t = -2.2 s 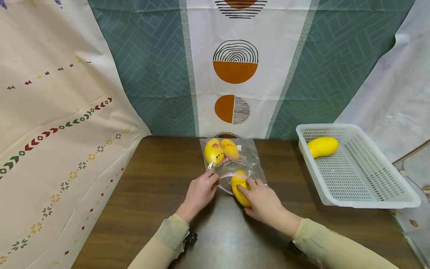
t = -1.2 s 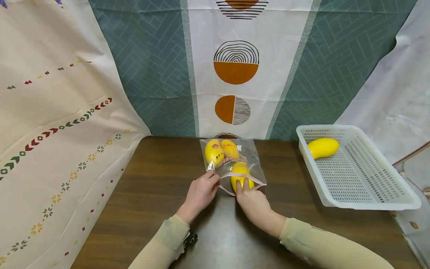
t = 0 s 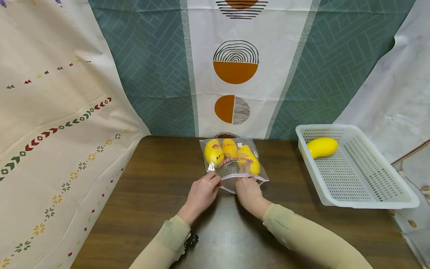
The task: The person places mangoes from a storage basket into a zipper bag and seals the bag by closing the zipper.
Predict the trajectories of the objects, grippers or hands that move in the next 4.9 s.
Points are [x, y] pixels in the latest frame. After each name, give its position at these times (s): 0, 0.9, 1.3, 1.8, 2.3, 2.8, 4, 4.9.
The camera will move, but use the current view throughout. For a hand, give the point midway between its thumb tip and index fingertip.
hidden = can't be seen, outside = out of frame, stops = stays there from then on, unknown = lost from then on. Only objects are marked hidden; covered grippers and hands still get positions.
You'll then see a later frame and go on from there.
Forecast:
yellow mango: [248, 160] [247, 149] stops
right hand: [241, 173] [234, 167] [234, 164] [234, 162] [235, 163] [234, 165] [232, 171] [230, 183]

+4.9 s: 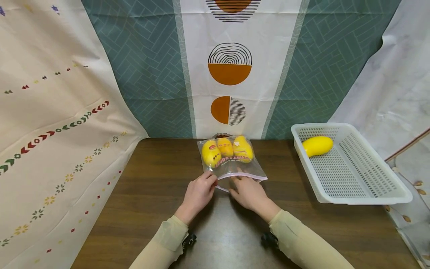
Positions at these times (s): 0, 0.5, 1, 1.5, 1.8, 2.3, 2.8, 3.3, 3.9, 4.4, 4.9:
right hand: [227, 183] [233, 186] [244, 184] [271, 174] [295, 161] [321, 144] [324, 144] [323, 149] [312, 149] stops

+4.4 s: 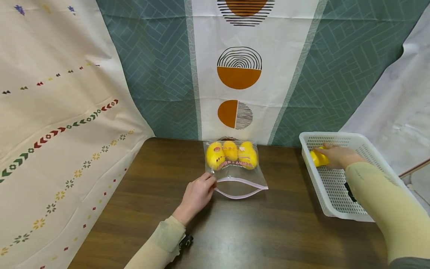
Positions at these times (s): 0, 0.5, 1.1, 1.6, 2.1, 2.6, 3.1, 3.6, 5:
yellow mango: [325, 157] [326, 160] [328, 166] [328, 166] [328, 166] [331, 169] [338, 169] [341, 170] [342, 171]
right hand: [321, 158] [322, 160] [324, 165] [323, 166] [323, 166] [328, 169] [336, 169] [338, 170] [340, 170]

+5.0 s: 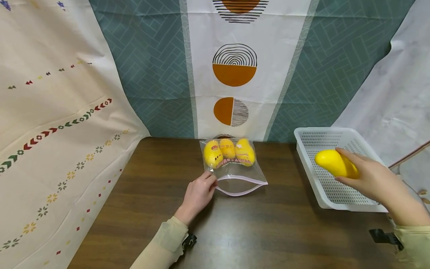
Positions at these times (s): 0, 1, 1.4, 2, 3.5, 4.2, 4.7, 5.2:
yellow mango: [337, 164] [295, 168] [286, 170] [278, 175] [247, 193] [241, 195] [238, 196] [236, 197]
right hand: [334, 164] [296, 169] [287, 172] [278, 176] [247, 193] [240, 196] [236, 196] [235, 197]

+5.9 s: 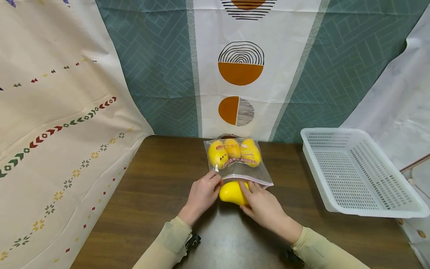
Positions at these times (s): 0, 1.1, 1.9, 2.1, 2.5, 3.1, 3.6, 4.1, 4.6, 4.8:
yellow mango: [239, 193] [240, 184] [239, 177] [239, 176] stops
left hand: [219, 185] [219, 186] [220, 187] [220, 187] [220, 186] [220, 187] [219, 189] [214, 187] [204, 189] [205, 190]
right hand: [238, 195] [238, 184] [239, 174] [239, 174] [238, 172] [238, 172] [235, 176] [233, 191] [219, 195] [214, 193]

